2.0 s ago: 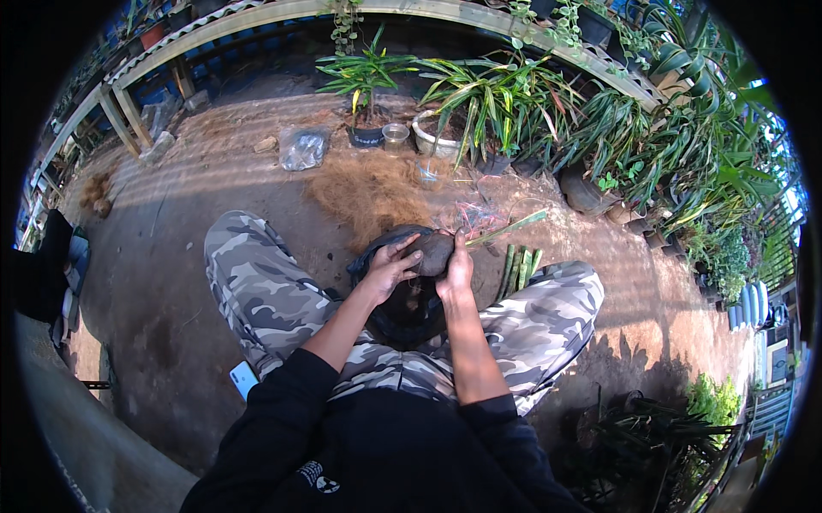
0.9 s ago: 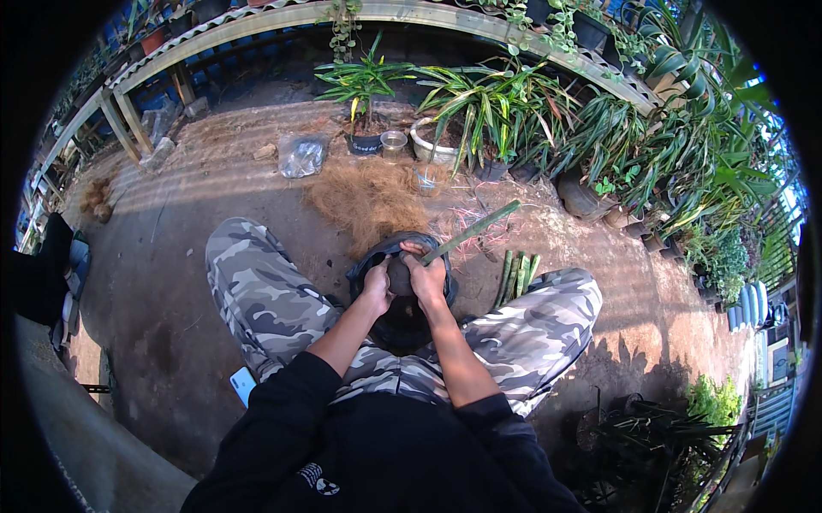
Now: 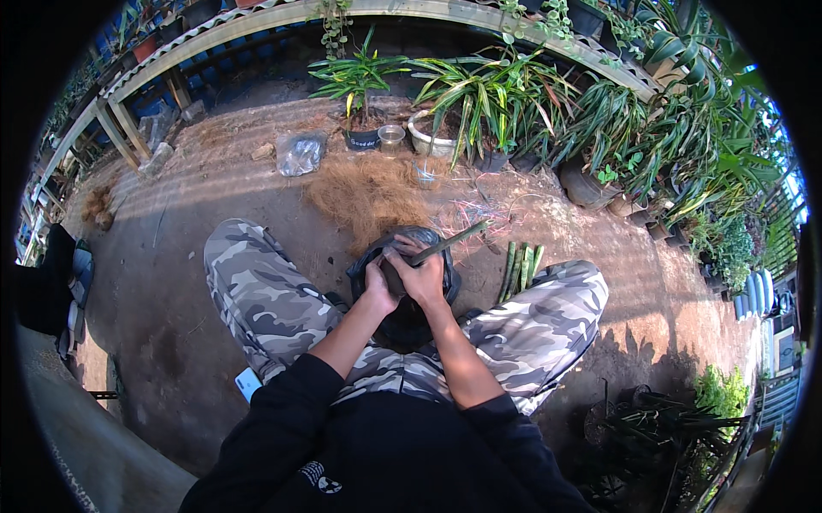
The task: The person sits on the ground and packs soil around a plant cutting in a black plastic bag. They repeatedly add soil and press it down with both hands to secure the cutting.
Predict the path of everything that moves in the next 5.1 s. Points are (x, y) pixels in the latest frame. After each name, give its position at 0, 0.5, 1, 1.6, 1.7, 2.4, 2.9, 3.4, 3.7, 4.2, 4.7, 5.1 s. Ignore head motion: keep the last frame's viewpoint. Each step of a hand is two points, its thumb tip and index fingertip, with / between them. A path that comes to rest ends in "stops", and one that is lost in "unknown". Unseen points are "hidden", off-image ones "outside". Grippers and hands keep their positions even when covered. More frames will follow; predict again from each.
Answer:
soil ball with green leaf cutting: (397, 273) (398, 253) (407, 239) (407, 183) (403, 185) (384, 222) (386, 252) (388, 251) (388, 244) (389, 242) (416, 248) (405, 248)
left hand: (387, 255)/(405, 249) (379, 239)/(401, 230) (385, 222)/(412, 217) (391, 175)/(410, 169) (391, 176)/(408, 169) (371, 217)/(391, 206) (368, 242)/(392, 231) (367, 236)/(391, 227) (362, 236)/(385, 228) (366, 237)/(388, 227) (392, 233)/(413, 226) (385, 238)/(407, 231)
right hand: (393, 249)/(398, 245) (387, 223)/(391, 227) (405, 198)/(404, 207) (394, 157)/(395, 161) (393, 157)/(400, 169) (375, 188)/(382, 198) (385, 217)/(389, 224) (390, 215)/(390, 220) (402, 205)/(395, 216) (393, 208)/(394, 217) (430, 214)/(424, 221) (410, 217)/(409, 225)

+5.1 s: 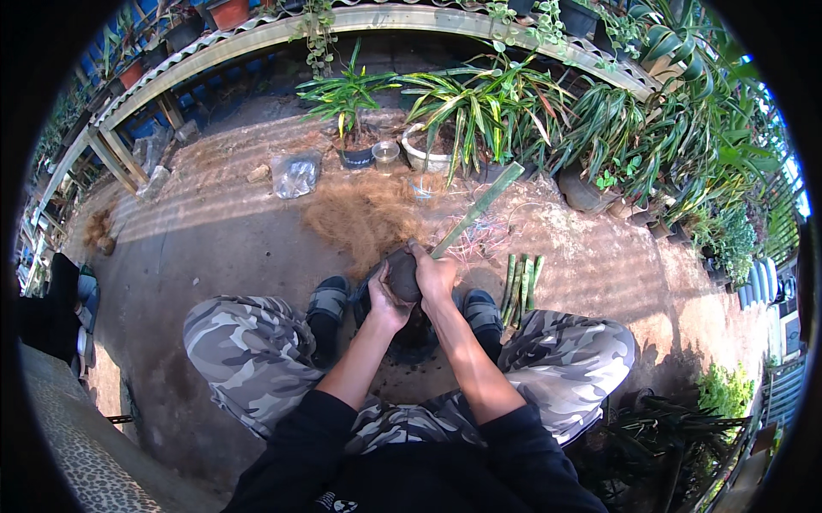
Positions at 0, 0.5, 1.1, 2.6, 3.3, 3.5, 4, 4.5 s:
soil ball with green leaf cutting: (405, 274) (400, 272) (395, 278) (393, 270) (362, 259) stops
left hand: (385, 264)/(406, 256) (377, 260)/(400, 249) (368, 257)/(397, 247) (376, 256)/(395, 251) (340, 257)/(362, 244) stops
right hand: (408, 246)/(408, 251) (406, 242)/(406, 251) (398, 243)/(397, 250) (386, 247)/(390, 249) (385, 322)/(380, 313) (386, 323)/(384, 318) (406, 300)/(396, 285) (408, 297)/(406, 280)

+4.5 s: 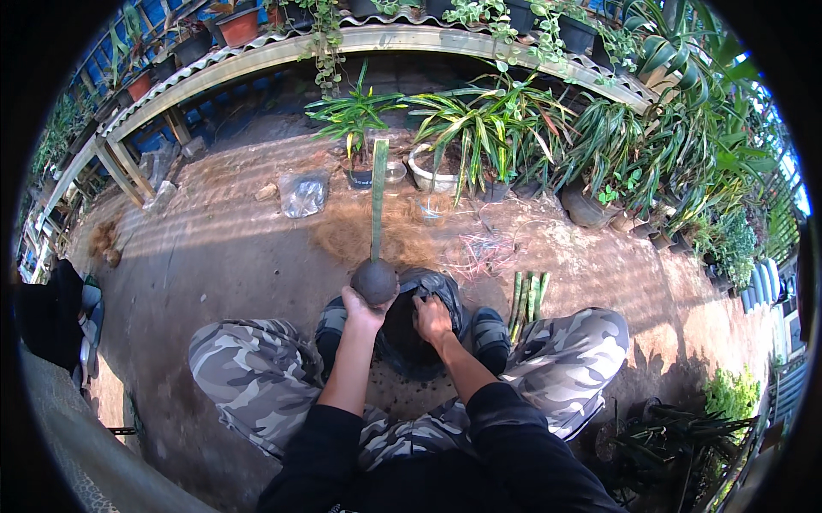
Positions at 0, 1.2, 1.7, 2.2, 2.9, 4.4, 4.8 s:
right hand: (417, 316)/(415, 299) (428, 299)/(430, 296) (421, 313)/(418, 309) (434, 301)/(428, 301) (430, 304)/(438, 309) (434, 289)/(425, 298) (448, 285)/(431, 301)

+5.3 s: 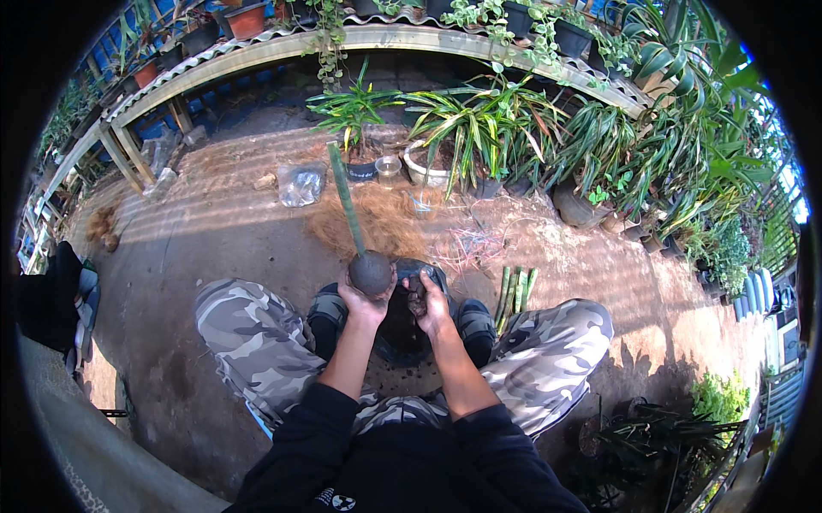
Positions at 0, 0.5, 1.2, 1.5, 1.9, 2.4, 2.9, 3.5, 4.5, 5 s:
right hand: (427, 269)/(413, 278) (441, 267)/(423, 287) (438, 268)/(426, 276) (443, 269)/(429, 285) (427, 270)/(414, 271) (422, 277)/(416, 278) (416, 282)/(412, 278) (404, 286)/(400, 284) (420, 273)/(408, 277) (413, 283)/(412, 277)

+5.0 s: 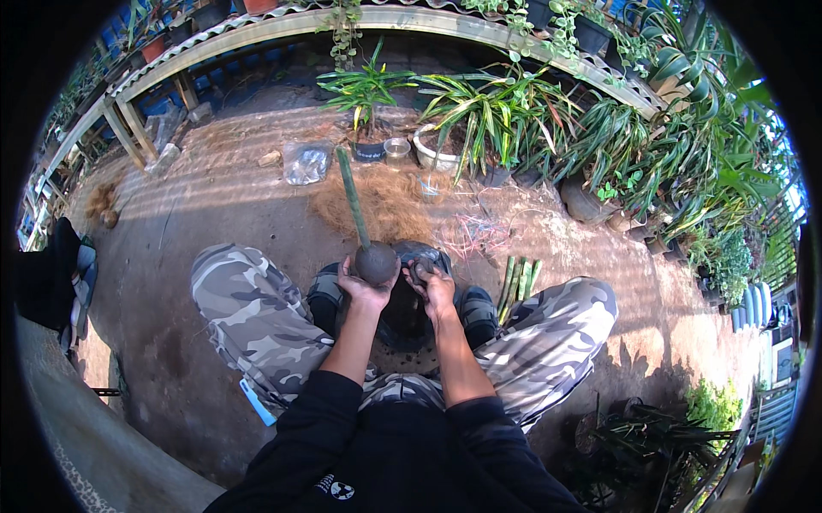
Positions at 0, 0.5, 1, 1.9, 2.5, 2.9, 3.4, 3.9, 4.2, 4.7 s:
soil ball with green leaf cutting: (375, 262) (379, 257) (382, 257) (387, 261) (385, 263) (382, 262) (384, 265) (395, 268) (401, 273) (401, 275)
small lump of dark soil: (420, 272) (427, 271) (427, 274) (429, 268) (435, 261) (437, 261) (436, 262) (425, 260) (422, 262) hidden
left hand: (346, 259)/(370, 248) (351, 250)/(377, 242) (352, 251)/(377, 244) (365, 247)/(394, 250) (364, 249)/(391, 249) (360, 250)/(387, 250) (360, 252)/(387, 250) (373, 251)/(400, 251) (383, 251)/(405, 253) (389, 253)/(402, 261)
right hand: (418, 267)/(417, 261) (423, 264)/(423, 260) (428, 261)/(424, 261) (432, 263)/(430, 260) (427, 264)/(426, 259) (426, 263)/(424, 261) (425, 260)/(425, 258) (441, 251)/(427, 246) (435, 248)/(419, 246) (422, 254)/(414, 254)

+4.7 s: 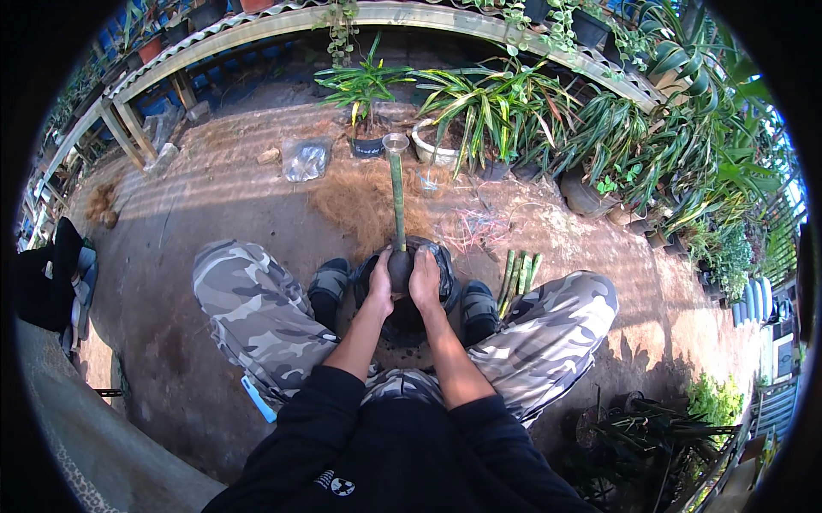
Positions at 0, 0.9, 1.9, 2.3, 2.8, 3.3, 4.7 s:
left hand: (388, 248)/(402, 255) (412, 257)/(385, 249) (388, 245)/(406, 250) (388, 245)/(406, 252) (387, 246)/(405, 253) (387, 248)/(404, 252) (391, 253)/(403, 248)
right hand: (422, 248)/(414, 249) (446, 239)/(412, 238) (395, 277)/(404, 243) (395, 274)/(405, 240) (397, 270)/(403, 242) (401, 265)/(403, 246) (404, 257)/(405, 245)

